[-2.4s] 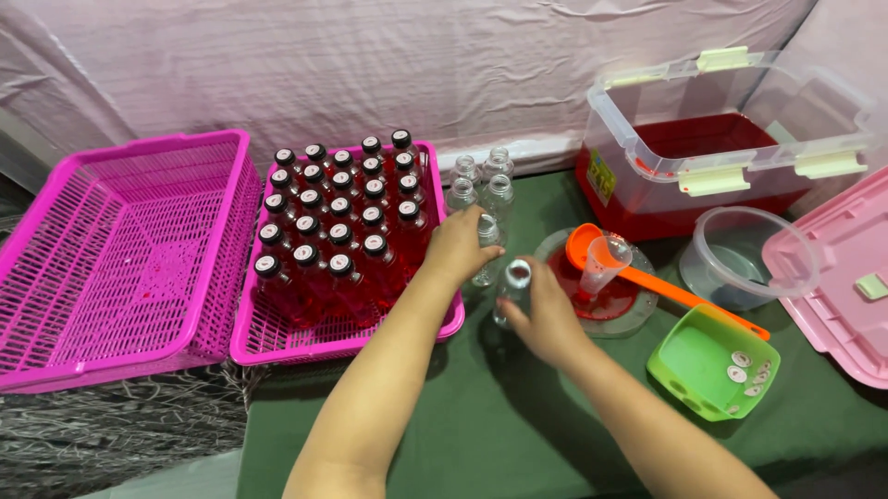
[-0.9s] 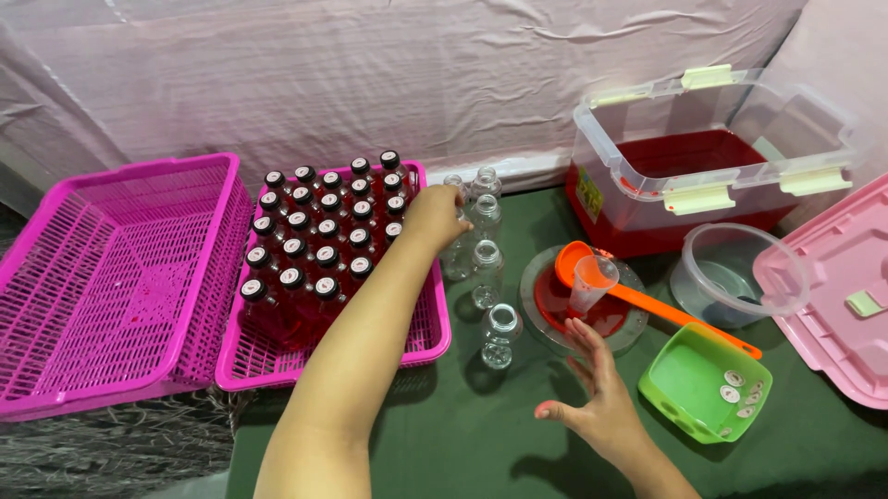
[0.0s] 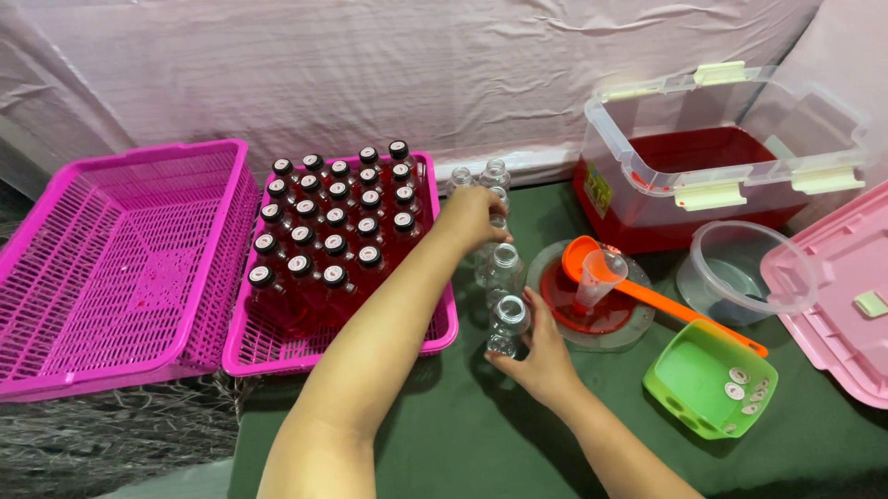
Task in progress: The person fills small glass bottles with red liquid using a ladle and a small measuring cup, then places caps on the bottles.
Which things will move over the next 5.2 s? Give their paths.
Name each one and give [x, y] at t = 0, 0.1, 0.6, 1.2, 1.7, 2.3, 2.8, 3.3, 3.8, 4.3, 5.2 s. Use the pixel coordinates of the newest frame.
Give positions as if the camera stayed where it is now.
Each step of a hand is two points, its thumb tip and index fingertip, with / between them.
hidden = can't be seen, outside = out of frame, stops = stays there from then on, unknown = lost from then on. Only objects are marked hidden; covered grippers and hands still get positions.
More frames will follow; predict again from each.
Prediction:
small clear glass bottle: [506, 327] [504, 328] [505, 324] [508, 330] [508, 330] [508, 330] [508, 330] [508, 330] [514, 337] [521, 335] [535, 336]
small clear glass bottle: [488, 245] [488, 246] [507, 232] stops
small clear glass bottle: [462, 182] [462, 182] [461, 193] [461, 204] [473, 173] [491, 162] [508, 146] stops
orange plastic ladle: [648, 297] [648, 297] [648, 297] [648, 297] [648, 297] [648, 297] [648, 297] [648, 297] [648, 297] [648, 297] [668, 297]
left hand: [506, 238]/[504, 215] [508, 240]/[506, 216] [499, 196]/[493, 186] [465, 198]/[461, 166] [475, 166]/[472, 145] [488, 163]/[490, 138] [505, 153]/[495, 122] [560, 368]/[515, 317] [531, 350]/[505, 318] [534, 352]/[510, 313] [545, 361]/[529, 322]
right hand: [486, 359]/[528, 288] [481, 358]/[524, 289] [482, 357]/[525, 293] [478, 374]/[528, 309] [468, 389]/[518, 319] [473, 387]/[521, 318] [476, 385]/[523, 318] [520, 351]/[525, 320] [516, 357]/[532, 319] [514, 392]/[538, 321] [716, 329]/[733, 302]

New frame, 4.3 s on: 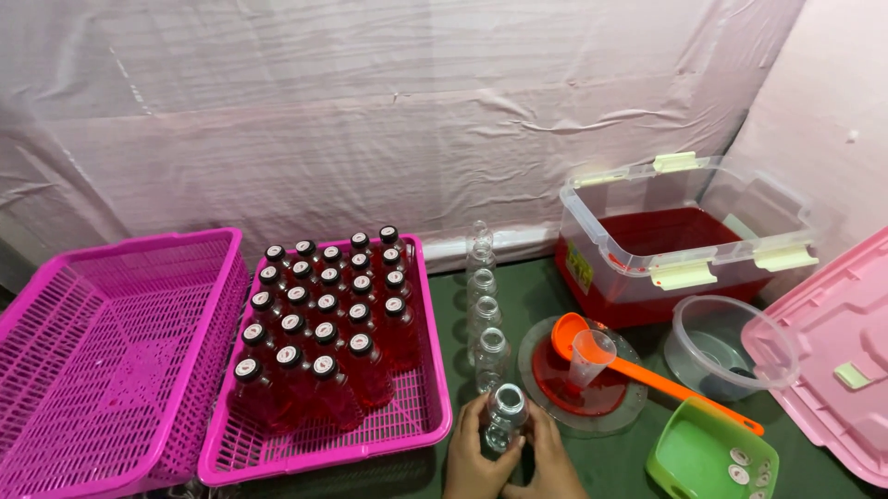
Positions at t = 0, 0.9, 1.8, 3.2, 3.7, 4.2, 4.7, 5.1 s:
small clear glass bottle: [504, 419] [518, 420] [520, 419] [525, 425] [521, 420] [521, 410] stops
orange plastic ladle: [642, 374] [648, 371] [651, 371] [698, 297] [723, 207] [686, 214] [678, 217] [707, 224]
left hand: [518, 437]/[491, 395] [531, 447]/[512, 404] [534, 446]/[513, 403] [538, 454]/[516, 407] [535, 450]/[513, 405] [533, 439]/[515, 396] stops
right hand: [501, 483]/[522, 400] [699, 404]/[710, 374] [716, 401]/[707, 387] [753, 351]/[751, 338] [758, 229]/[749, 219] [711, 192]/[720, 190] [708, 165]/[699, 179] [777, 171]/[774, 172]

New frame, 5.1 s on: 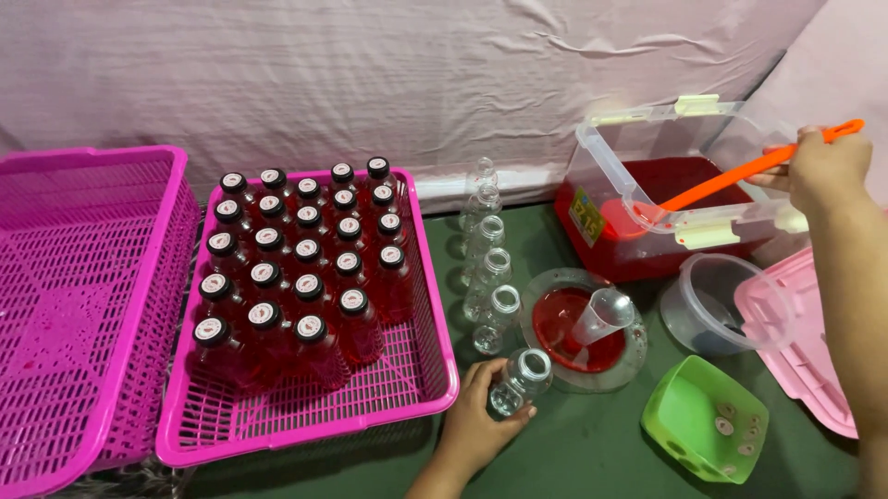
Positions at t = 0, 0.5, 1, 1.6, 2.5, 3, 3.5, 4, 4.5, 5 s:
orange plastic ladle: [715, 184] [765, 152] [807, 134] [802, 233] [802, 278] [792, 309] [831, 163] [736, 186] [823, 160] [814, 244]
right hand: [806, 132]/[801, 133] outside outside outside outside outside outside [814, 138]/[821, 133] outside outside

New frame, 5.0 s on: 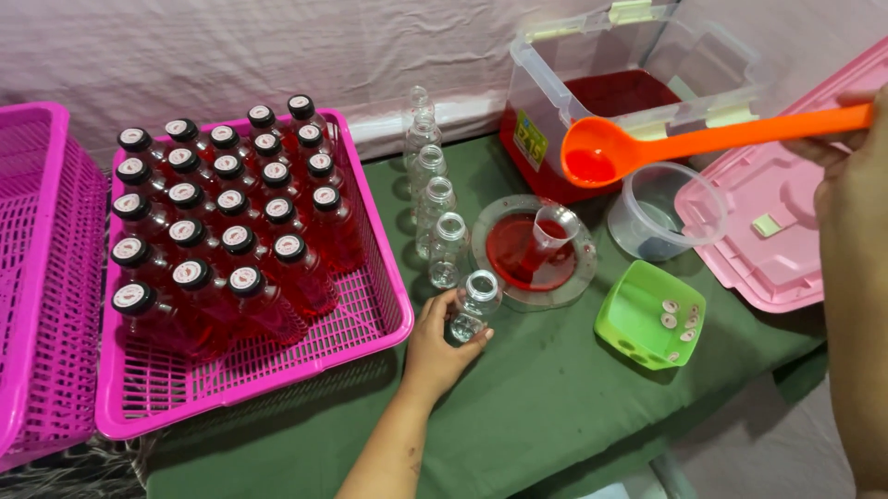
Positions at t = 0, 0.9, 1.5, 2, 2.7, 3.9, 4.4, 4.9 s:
orange plastic ladle: [715, 139] [713, 227] [645, 237] [636, 256] [610, 256] stops
right hand: [887, 90]/[842, 100] [856, 260]/[862, 255] [722, 248]/[739, 252] [708, 273]/[727, 278] [625, 260]/[647, 226] [531, 257]/[544, 208] [535, 261]/[535, 217] [535, 257]/[533, 215]

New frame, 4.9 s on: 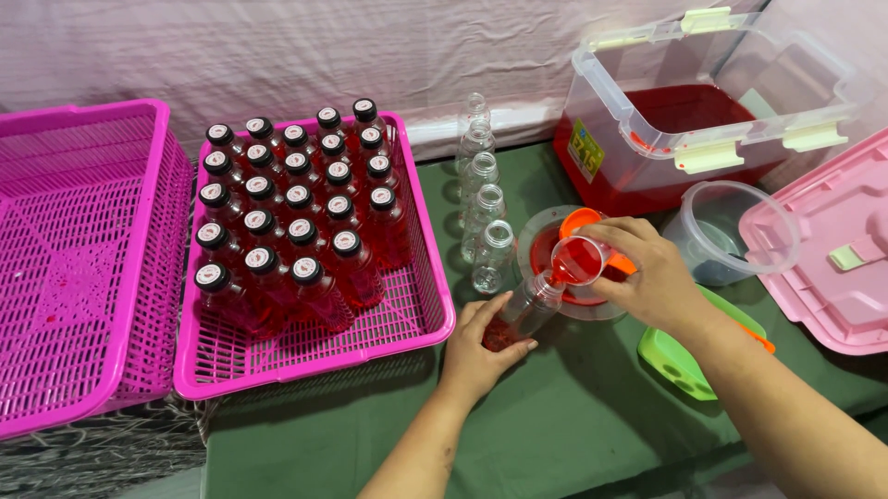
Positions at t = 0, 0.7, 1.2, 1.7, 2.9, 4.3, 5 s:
small clear measuring cup: [581, 261] [585, 261] [585, 262] [584, 262] [583, 259] [587, 249] [592, 238]
right hand: [578, 277]/[580, 233] [580, 278]/[581, 236] [577, 276]/[576, 236] [576, 275]/[572, 236] [580, 272]/[567, 236] [574, 271]/[595, 227] [672, 298]/[678, 282]

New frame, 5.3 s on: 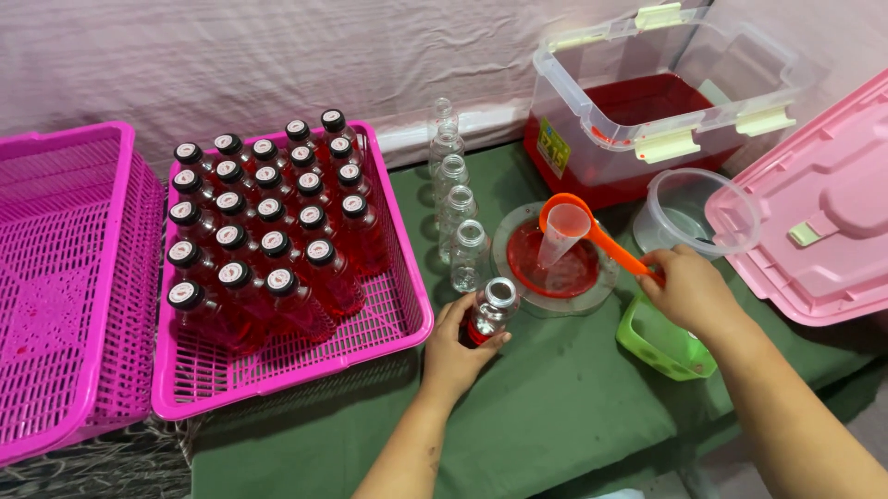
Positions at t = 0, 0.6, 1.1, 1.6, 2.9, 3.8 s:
small clear glass bottle: [490, 312] [488, 308] [489, 312] [489, 308] [489, 296] [496, 283]
orange plastic ladle: [620, 255] [706, 215] [678, 74] [692, 85] [702, 78] [773, 53]
left hand: [505, 336]/[480, 292] [504, 331]/[480, 290] [505, 333]/[480, 291] [505, 329]/[479, 287] [506, 316]/[480, 276] [512, 304]/[487, 264]
right hand: [644, 279]/[643, 266] [739, 262]/[728, 237] [711, 88]/[701, 86] [732, 76]/[723, 73] [806, 23]/[807, 22] outside

